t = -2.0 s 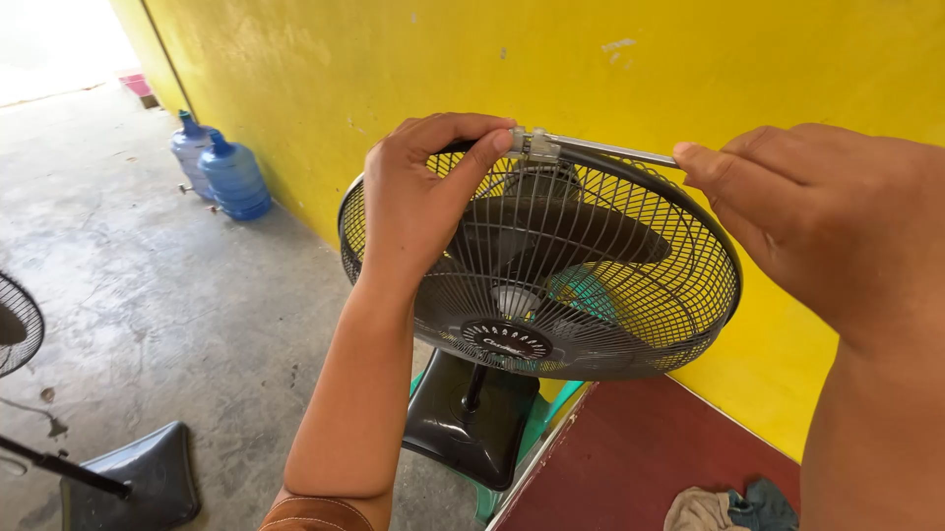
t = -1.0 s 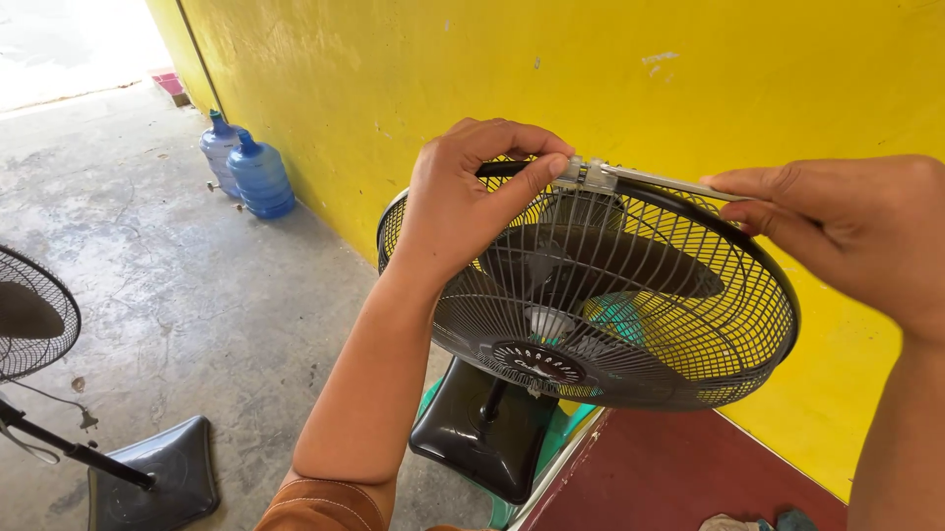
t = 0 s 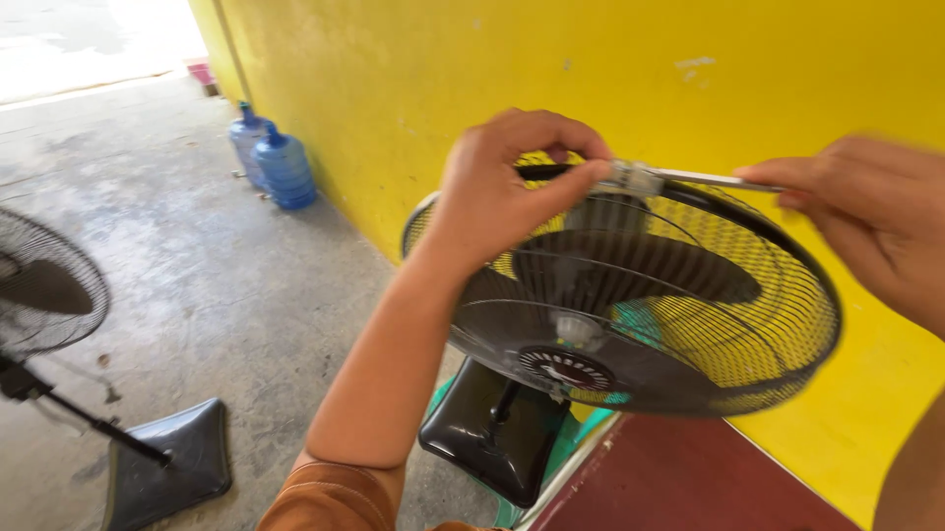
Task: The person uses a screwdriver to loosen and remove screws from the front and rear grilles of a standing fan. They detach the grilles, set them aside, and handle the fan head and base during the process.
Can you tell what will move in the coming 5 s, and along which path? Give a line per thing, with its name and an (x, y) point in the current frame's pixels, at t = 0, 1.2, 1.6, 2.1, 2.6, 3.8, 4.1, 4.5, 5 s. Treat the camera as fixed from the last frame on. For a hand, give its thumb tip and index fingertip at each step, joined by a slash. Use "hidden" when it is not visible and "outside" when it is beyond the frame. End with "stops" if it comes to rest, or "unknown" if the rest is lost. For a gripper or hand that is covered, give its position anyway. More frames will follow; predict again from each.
screwdriver with black and grey handle: (746, 184) (713, 210) (715, 210) (719, 214) (705, 225) (691, 208) (694, 204) (696, 213) (688, 213)
black standing fan with wire grille: (608, 295) (603, 310) stops
left hand: (602, 173)/(596, 158) (572, 162)/(567, 158) (567, 175)/(563, 172) (578, 184)/(571, 164) (558, 186)/(564, 173) (567, 196)/(551, 185) (568, 194)/(561, 175) (574, 208)/(571, 190) (571, 199)/(574, 185)
right hand: (795, 197)/(757, 171) (728, 214)/(731, 190) (725, 216)/(732, 193) (737, 224)/(738, 192) (724, 236)/(721, 210) (713, 227)/(717, 192) (716, 222)/(719, 187) (718, 216)/(727, 200) (702, 218)/(716, 205)

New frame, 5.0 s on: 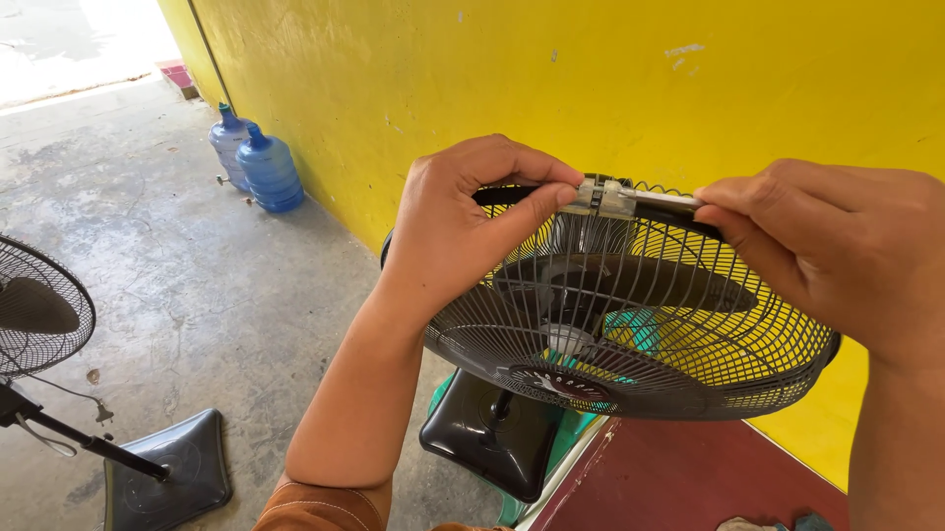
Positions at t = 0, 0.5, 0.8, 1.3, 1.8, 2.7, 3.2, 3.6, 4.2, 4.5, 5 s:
screwdriver with black and grey handle: (685, 202) (689, 204) (688, 202) (675, 183) (685, 192) (679, 183) (680, 183) (679, 181) (713, 190) (660, 179) (747, 192)
left hand: (562, 194)/(565, 178) (570, 201)/(566, 182) (579, 203)/(578, 185) (584, 182)/(581, 165) (591, 186)/(589, 168) (589, 177)/(590, 164) (592, 183)/(594, 166) (595, 185)/(593, 167) (596, 181)/(599, 166) (596, 182)/(601, 171) (627, 197)/(641, 146)
right hand: (700, 207)/(714, 193) (707, 209)/(708, 188) (700, 211)/(711, 191) (698, 200)/(704, 181) (707, 206)/(708, 182) (703, 208)/(715, 182) (704, 198)/(706, 182) (698, 197)/(705, 178) (679, 209)/(692, 179) (675, 190)/(694, 182) (678, 191)/(719, 181)

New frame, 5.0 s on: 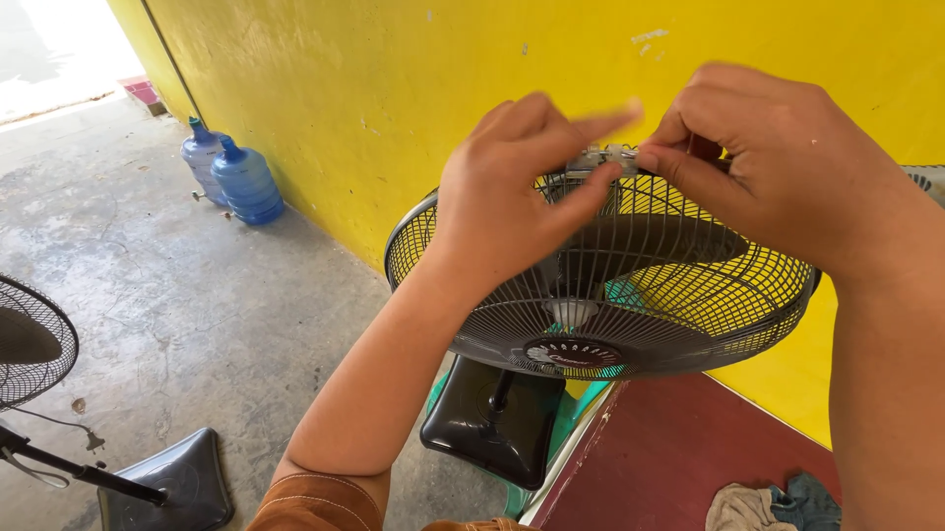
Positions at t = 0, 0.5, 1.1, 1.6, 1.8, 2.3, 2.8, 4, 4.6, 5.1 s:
screwdriver with black and grey handle: (716, 162) (759, 188) (713, 150) (724, 158) (719, 166) (713, 164) (721, 160) (696, 168) (758, 188) (768, 201)
black standing fan with wire grille: (600, 273) (598, 277) (584, 285) (592, 272) (595, 269) (597, 271) (598, 273) (597, 273) (596, 274) (591, 278)
left hand: (606, 175)/(615, 125) (627, 161)/(617, 153) (554, 178)/(562, 148) (580, 173)/(587, 142) (580, 171)/(583, 113) (582, 174)/(581, 128) (585, 175)/(588, 131) (602, 184)/(608, 142) (635, 174)/(627, 157) (619, 171)/(613, 159)
right hand: (653, 166)/(690, 155) (754, 191)/(749, 133) (776, 142)/(740, 139) (747, 179)/(745, 150) (739, 179)/(739, 147) (731, 181)/(733, 147) (734, 180)/(745, 150) (711, 174)/(712, 170) (764, 208)/(730, 173) (774, 224)/(798, 186)

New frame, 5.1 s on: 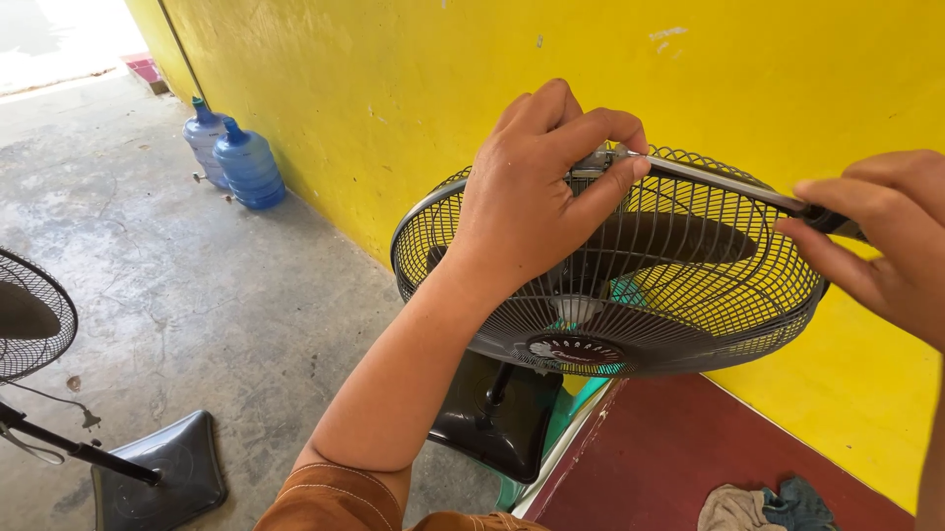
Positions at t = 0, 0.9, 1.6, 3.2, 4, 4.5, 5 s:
screwdriver with black and grey handle: (783, 202) (798, 163) (805, 171) (779, 191) (824, 168) (825, 164) (822, 155)
black standing fan with wire grille: (605, 271) (616, 252) (615, 251) (610, 261) stops
left hand: (640, 165)/(635, 152) (628, 158)/(588, 91) (624, 156)/(612, 124) (640, 159)/(630, 128) (646, 148)/(641, 135) (628, 154)/(627, 105) (625, 157)/(624, 122)
right hand: (787, 226)/(814, 189) (838, 178)/(861, 141) (829, 195)/(831, 157) (820, 215)/(822, 185) (854, 180)/(876, 159) (884, 184)/(904, 138) (870, 193)/(874, 163)

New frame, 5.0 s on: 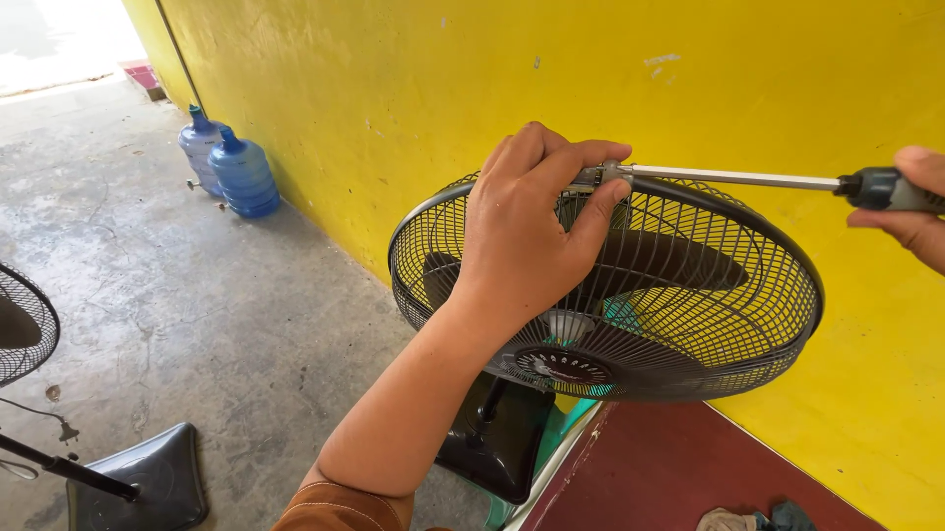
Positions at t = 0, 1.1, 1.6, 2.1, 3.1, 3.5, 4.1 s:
screwdriver with black and grey handle: (812, 183) (804, 191) (796, 220) (827, 224) (793, 212) (760, 230) (788, 219)
left hand: (620, 187)/(619, 152) (617, 184)/(618, 158) (629, 185)/(603, 121) (597, 194)/(599, 156) (598, 189)/(598, 149) (586, 181)/(585, 146) (593, 185)/(591, 151)
right hand: (859, 221)/(862, 192) (862, 225)/(869, 198) (843, 259)/(877, 229) (873, 264)/(909, 245) (859, 250)/(870, 202) (822, 269)/(831, 239) (840, 260)/(852, 216)

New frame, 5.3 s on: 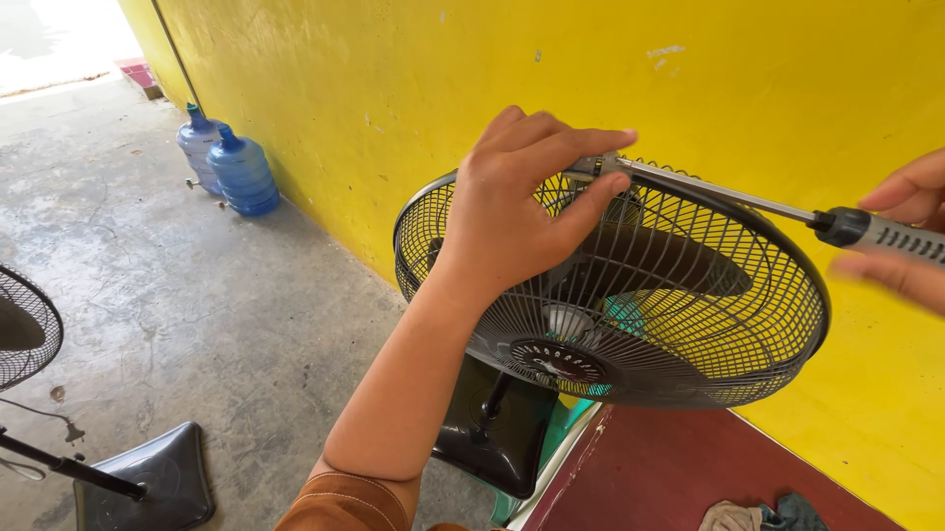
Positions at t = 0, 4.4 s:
screwdriver with black and grey handle: (805, 217) (841, 189)
left hand: (617, 183)/(620, 142) (647, 188)/(641, 143)
right hand: (868, 246)/(889, 219) (895, 236)/(907, 231)

